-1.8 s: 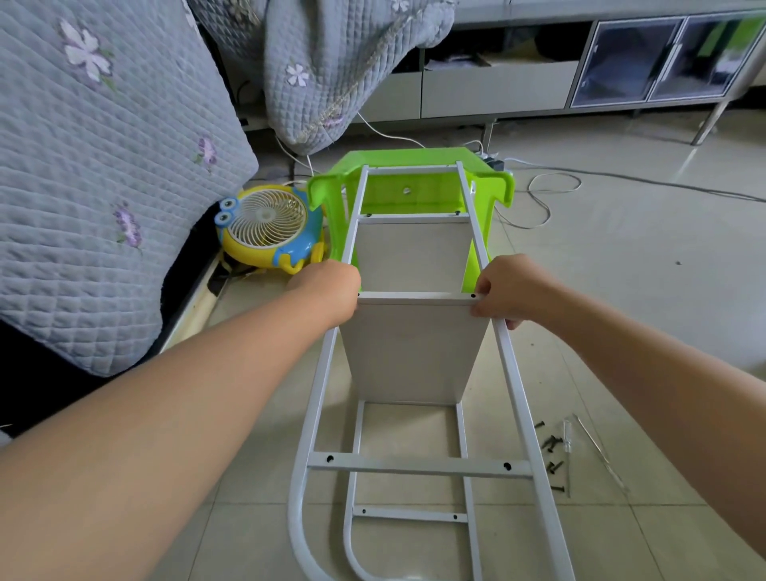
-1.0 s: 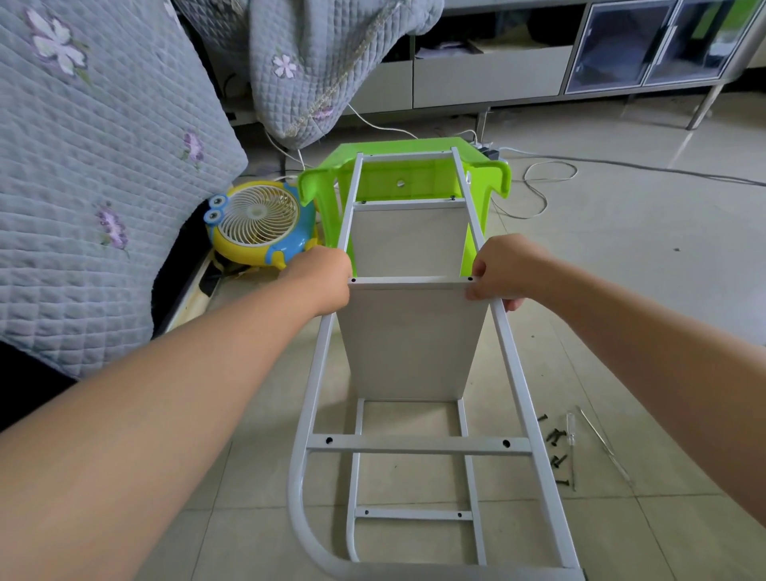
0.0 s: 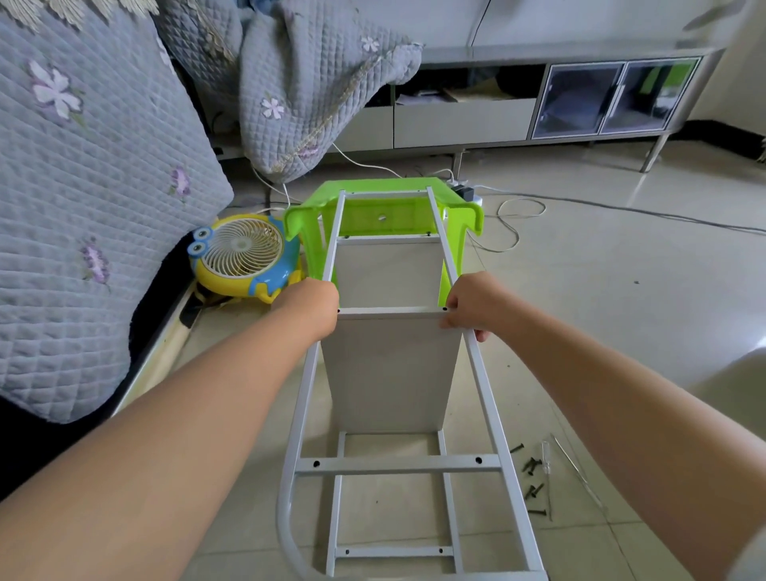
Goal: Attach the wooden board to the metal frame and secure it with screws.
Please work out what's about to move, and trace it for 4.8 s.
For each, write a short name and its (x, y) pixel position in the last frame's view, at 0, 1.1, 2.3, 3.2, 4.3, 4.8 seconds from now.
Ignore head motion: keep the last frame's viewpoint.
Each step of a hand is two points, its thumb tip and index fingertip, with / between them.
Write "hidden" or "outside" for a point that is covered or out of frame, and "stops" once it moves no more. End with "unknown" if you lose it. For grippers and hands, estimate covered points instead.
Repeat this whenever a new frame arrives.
black screw: (537, 512) (537, 512) (527, 489) hidden hidden hidden
left hand: (320, 312)/(315, 314) (415, 309)/(407, 286) (417, 319)/(403, 285) (408, 320)/(397, 283) (403, 312)/(400, 282) (398, 310)/(397, 282)
right hand: (444, 317)/(463, 323) (451, 312)/(465, 326) (534, 501)/(531, 498) (512, 411)/(511, 414) (454, 302)/(439, 306) (440, 302)/(454, 317)

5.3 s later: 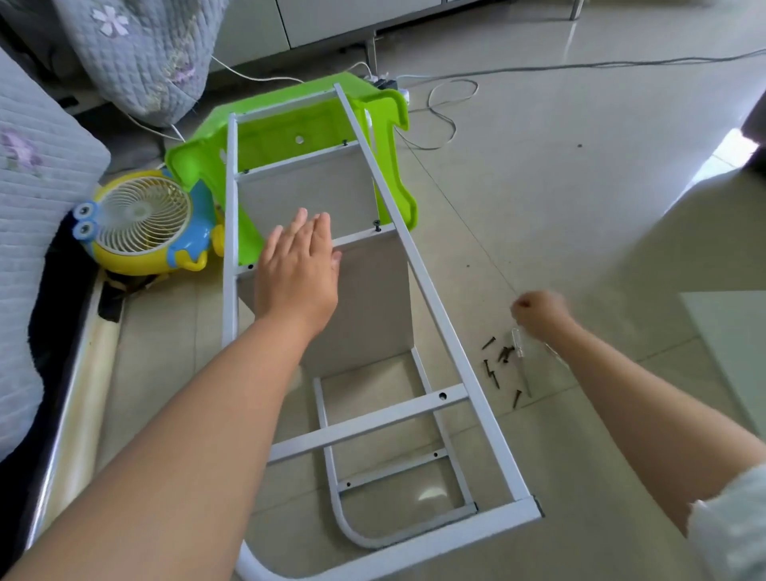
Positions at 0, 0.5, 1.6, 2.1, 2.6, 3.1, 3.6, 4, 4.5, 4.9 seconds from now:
clear-handled screwdriver: (521, 356) (522, 357) hidden (476, 226) (456, 192) (537, 379) (541, 371) (561, 374) (510, 264) (422, 165)
thin metal rod tool: (552, 351) (552, 351) (552, 351) (552, 351) (552, 351) (552, 351) (552, 351) (567, 355) hidden hidden
left hand: (332, 242)/(317, 203) (330, 254)/(322, 255) (333, 254)/(320, 241) (335, 256)/(326, 249) (336, 263)/(329, 261) (332, 268)/(306, 236) (332, 287)/(302, 254) (334, 279)/(300, 254) (343, 259)/(304, 225) (338, 249)/(317, 214)
right hand: (520, 310)/(515, 317) (528, 373)/(526, 367) (545, 369)/(546, 362) (476, 221)/(484, 220) (455, 195)/(465, 188) (550, 389)/(544, 389) (554, 373)/(554, 368) (574, 369)/(579, 373) (511, 274)/(504, 270) (440, 146)/(447, 162)

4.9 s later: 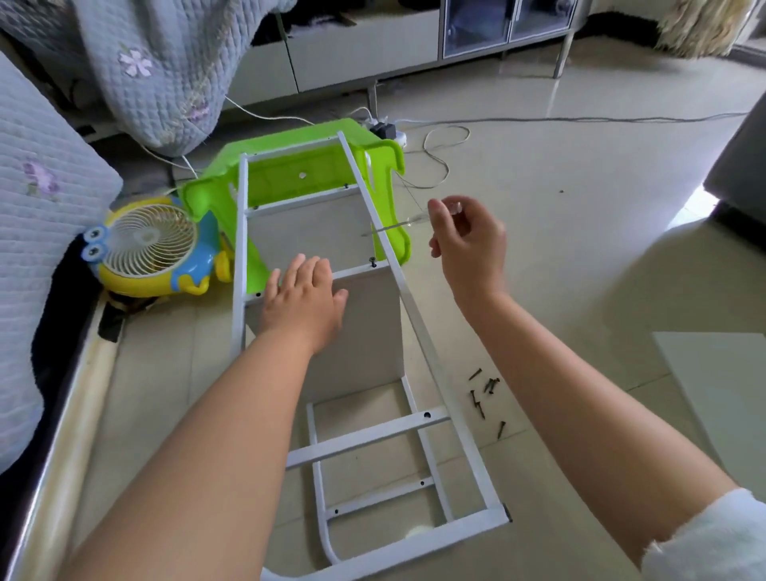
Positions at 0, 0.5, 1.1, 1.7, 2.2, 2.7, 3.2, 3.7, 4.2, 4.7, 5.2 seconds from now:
white metal frame: (318, 280) (318, 282) (320, 284) (317, 277) (319, 282) (320, 285) (319, 286) (320, 287) (320, 287) (322, 278) (329, 291)
light gray wooden board: (347, 341) (347, 344) (347, 347) (333, 338) (332, 339) (332, 339) (333, 341) (331, 343) (330, 343) (326, 337) (331, 342)
clear-handled screwdriver: (413, 220) (392, 221) (377, 224) (371, 220) (369, 220) (374, 220) (370, 218) (372, 221) (385, 216) (376, 168) (353, 152)
left hand: (337, 283)/(319, 250) (338, 283)/(318, 242) (342, 278)/(322, 241) (298, 276)/(297, 250) (300, 281)/(299, 256) (299, 282)/(301, 268) (295, 286)/(294, 257) (301, 285)/(295, 256) (302, 284)/(300, 263) (287, 249)/(266, 226) (287, 263)/(247, 231)
right hand: (430, 200)/(435, 214) (398, 175)/(404, 190) (355, 189)/(373, 197) (354, 204)/(389, 206) (343, 187)/(376, 197) (354, 195)/(386, 198) (351, 188)/(382, 194) (360, 190)/(386, 198) (357, 195)/(399, 210) (363, 142)/(371, 152) (343, 131)/(353, 132)

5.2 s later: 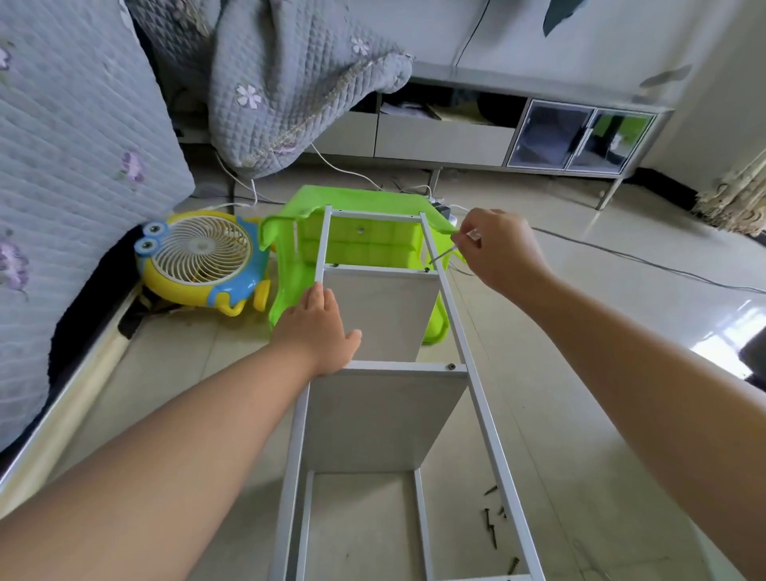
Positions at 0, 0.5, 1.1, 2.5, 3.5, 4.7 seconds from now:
clear-handled screwdriver: (457, 246) (452, 245) (450, 245) (439, 231) (446, 238) (439, 241)
left hand: (355, 326)/(324, 282) (356, 308)/(320, 277) (358, 312)/(320, 282) (362, 311)/(322, 279) (362, 314)/(322, 281) (360, 319)/(321, 282)
right hand: (457, 227)/(461, 228) (452, 225)/(456, 228) (449, 222)/(456, 227) (431, 202)/(452, 216) (451, 224)/(461, 225) (440, 218)/(448, 225)

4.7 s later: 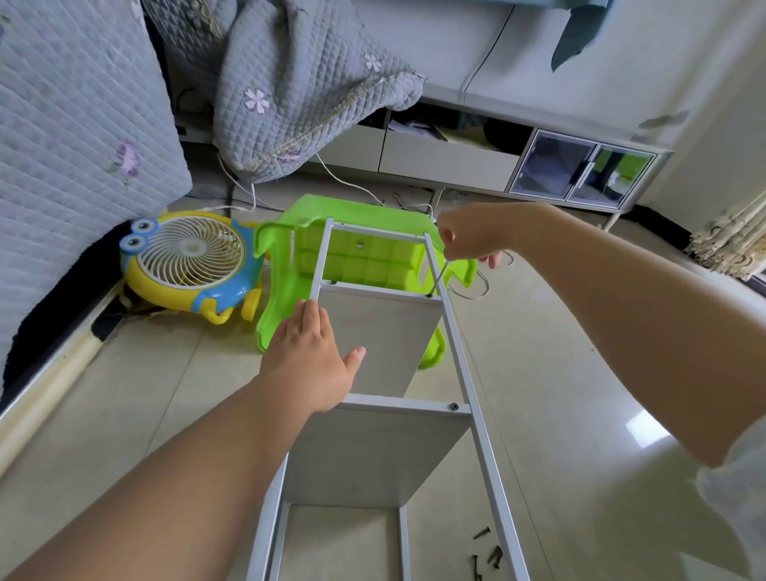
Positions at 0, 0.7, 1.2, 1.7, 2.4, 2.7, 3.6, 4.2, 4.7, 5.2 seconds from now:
light gray wooden board: (365, 459) (371, 460) (379, 460) (379, 460) (372, 461) (372, 461) (375, 469) (395, 502) (400, 503) (402, 497)
clear-handled screwdriver: (446, 264) (370, 248) (357, 253) (356, 252) (352, 248) (353, 248) (588, 383) outside outside outside
left hand: (357, 340)/(317, 297) (354, 340)/(312, 295) (356, 339)/(314, 295) (344, 339)/(315, 296) (340, 341)/(311, 299) (343, 342)/(315, 298) (414, 410)/(403, 392) (450, 412)/(442, 398) (446, 412)/(443, 395) (445, 423)/(450, 377)
right hand: (449, 239)/(457, 247) (373, 229)/(366, 236) (354, 234)/(349, 237) (356, 234)/(352, 239) (346, 221)/(361, 226) (357, 224)/(367, 227) (610, 381)/(605, 399) outside outside outside

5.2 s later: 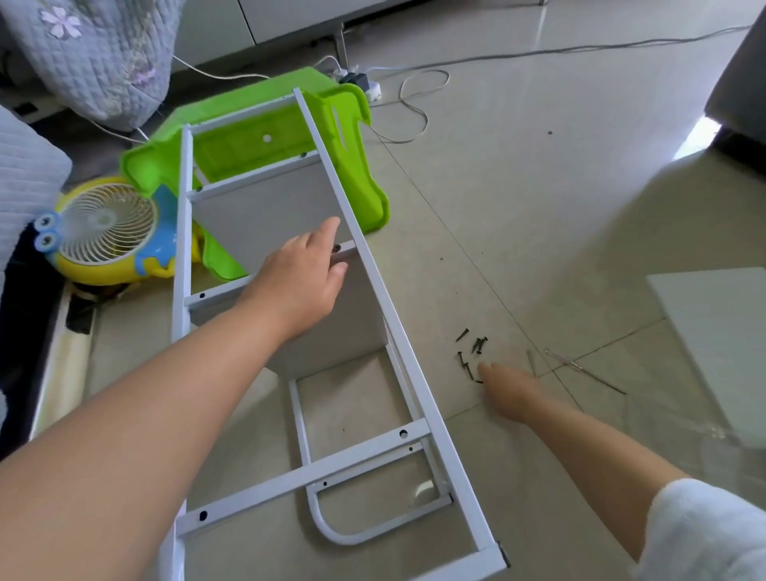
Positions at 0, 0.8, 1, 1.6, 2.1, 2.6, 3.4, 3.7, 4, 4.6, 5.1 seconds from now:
white metal frame: (273, 276) (278, 275) (278, 267) (276, 262) (268, 259) (268, 260) (267, 260) (265, 265) (275, 269) (276, 266) (264, 261)
light gray wooden board: (329, 329) (289, 330) (287, 327) (281, 329) (273, 331) (274, 329) (275, 324) (294, 326) (322, 333) (322, 331) (284, 325)
clear-handled screwdriver: (533, 365) (533, 365) (533, 365) (533, 365) (533, 365) (533, 365) (533, 365) (533, 365) (533, 365) (497, 294) (293, 209)
black screw: (480, 381) (261, 227) (233, 242) (208, 273) (196, 278) (204, 278) (201, 280) (201, 280) (201, 280) (201, 280) hidden
left hand: (339, 255)/(335, 214) (221, 287)/(221, 275) (213, 283)/(218, 276) (200, 292)/(199, 249) (183, 288)/(182, 247) (182, 292)/(180, 254) (181, 293)/(164, 238) (234, 290)/(250, 240) (316, 272)/(304, 217) (301, 271)/(307, 216) (210, 258)/(223, 215)
right hand: (495, 379)/(489, 379) (263, 213)/(252, 204) (237, 229)/(223, 221) (212, 255)/(209, 254) (209, 276)/(206, 279) (196, 261)/(196, 262) (232, 238)/(212, 224) (452, 259)/(442, 256) (539, 405)/(536, 395) (492, 298)/(488, 294) (289, 214)/(289, 209)

